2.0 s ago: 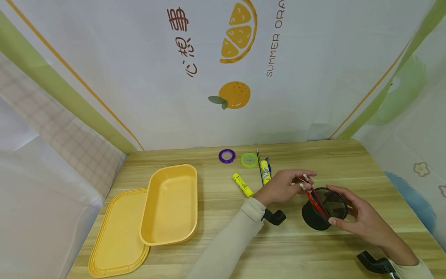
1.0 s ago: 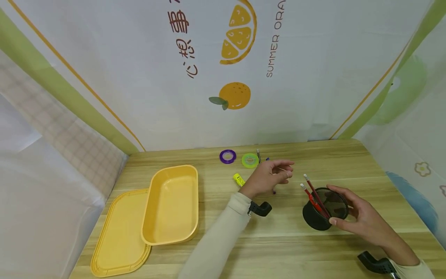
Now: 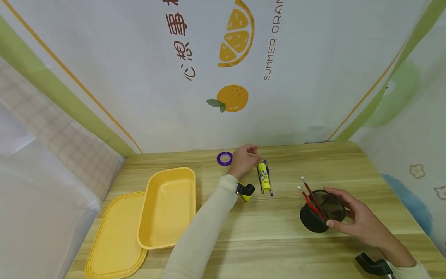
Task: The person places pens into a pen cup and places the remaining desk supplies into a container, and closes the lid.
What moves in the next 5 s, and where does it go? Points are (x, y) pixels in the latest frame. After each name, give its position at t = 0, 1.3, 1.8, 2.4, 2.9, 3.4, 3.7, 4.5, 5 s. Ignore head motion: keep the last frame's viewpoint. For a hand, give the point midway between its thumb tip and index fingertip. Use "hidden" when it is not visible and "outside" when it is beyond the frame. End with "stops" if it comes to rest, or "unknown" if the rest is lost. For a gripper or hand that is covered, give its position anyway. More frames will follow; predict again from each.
black pencil with white eraser: (259, 176) (259, 176) (263, 173) (260, 171) (259, 171) (261, 169) (262, 169) (266, 165) (275, 159)
left hand: (257, 152) (256, 156) (254, 159) (256, 153) (253, 153) (253, 148) (252, 147) (249, 140) (252, 132)

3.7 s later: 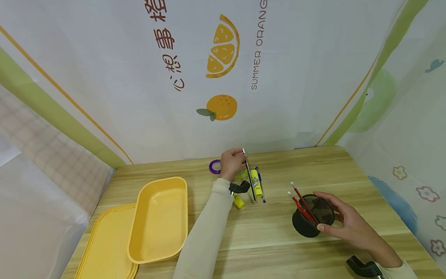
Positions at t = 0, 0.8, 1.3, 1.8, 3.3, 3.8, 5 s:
black pencil with white eraser: (249, 175) (251, 171) (259, 166) (276, 168) (302, 200) (304, 203) (304, 206)
left hand: (242, 153) (239, 147) (241, 139) (253, 143) (290, 183) (291, 187) (264, 171)

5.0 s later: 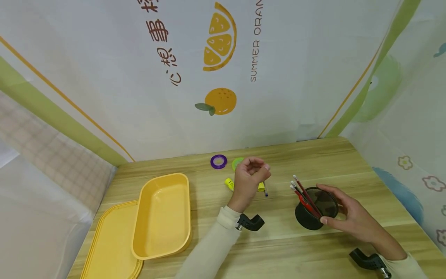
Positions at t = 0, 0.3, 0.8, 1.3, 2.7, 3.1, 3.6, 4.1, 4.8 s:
blue capped ballpoint pen: (265, 187) (265, 187) (265, 187) (265, 187) (260, 170) (259, 167) (256, 176) (255, 173) (256, 171)
left hand: (265, 166) (261, 166) (256, 160) (257, 159) (259, 164) (259, 163) (257, 160) (257, 157) (253, 155)

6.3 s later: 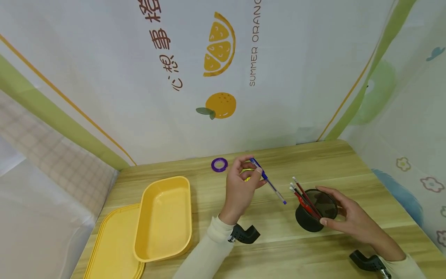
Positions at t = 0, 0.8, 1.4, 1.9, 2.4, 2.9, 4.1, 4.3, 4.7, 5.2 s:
blue capped ballpoint pen: (268, 181) (289, 193) (301, 201) (304, 205) (314, 215) stops
left hand: (256, 163) (276, 181) (288, 190) (290, 191) (284, 192) (265, 187) (205, 186) (194, 189) (169, 191) (139, 203)
right hand: (316, 203) (316, 203) (316, 202) (316, 202) (315, 203) (315, 202) (311, 184) (303, 182) (278, 178) (254, 179)

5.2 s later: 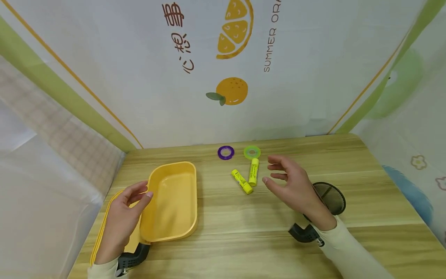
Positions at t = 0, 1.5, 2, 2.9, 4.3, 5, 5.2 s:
yellow glue stick: (254, 172) (254, 171) (254, 172) (256, 173) (241, 174) (220, 178) (212, 181)
left hand: (146, 187) (143, 207) stops
right hand: (263, 170) (252, 169) (251, 170) (254, 171) (239, 172) (217, 177) (208, 178)

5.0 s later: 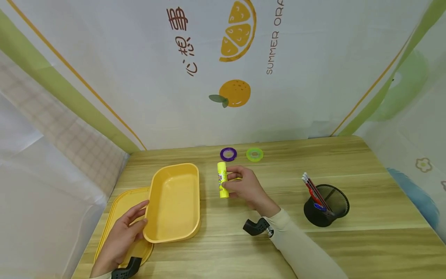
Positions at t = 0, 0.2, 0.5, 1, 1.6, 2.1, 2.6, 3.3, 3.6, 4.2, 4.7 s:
yellow glue stick: (223, 180) (214, 182) (205, 185) (194, 190) (179, 192) (170, 199) (168, 200) (161, 207) stops
right hand: (220, 178) (211, 180) (200, 182) (189, 188) (175, 189) (166, 196) (166, 197) (165, 194) (173, 188) (190, 183) (211, 175)

